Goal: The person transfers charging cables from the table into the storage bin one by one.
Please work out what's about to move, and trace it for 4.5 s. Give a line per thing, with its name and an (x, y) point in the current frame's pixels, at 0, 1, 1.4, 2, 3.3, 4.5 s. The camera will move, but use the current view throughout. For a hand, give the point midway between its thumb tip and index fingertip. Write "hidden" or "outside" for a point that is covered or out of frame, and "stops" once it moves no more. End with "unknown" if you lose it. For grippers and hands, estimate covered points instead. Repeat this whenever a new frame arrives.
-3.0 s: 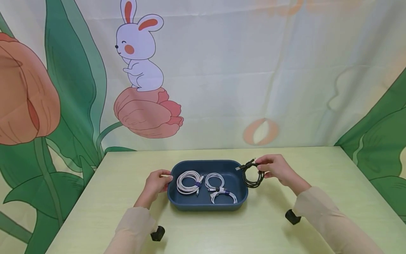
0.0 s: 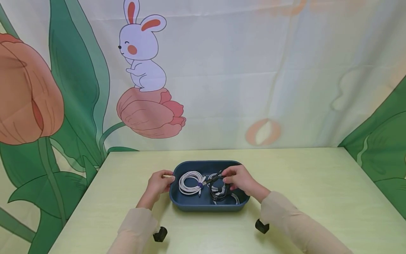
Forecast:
coiled black charging cable: (219, 187) (211, 192) (208, 194) (207, 195) (204, 197) (209, 196)
right hand: (216, 172) (209, 177) (207, 179) (206, 180) (204, 182) (208, 182)

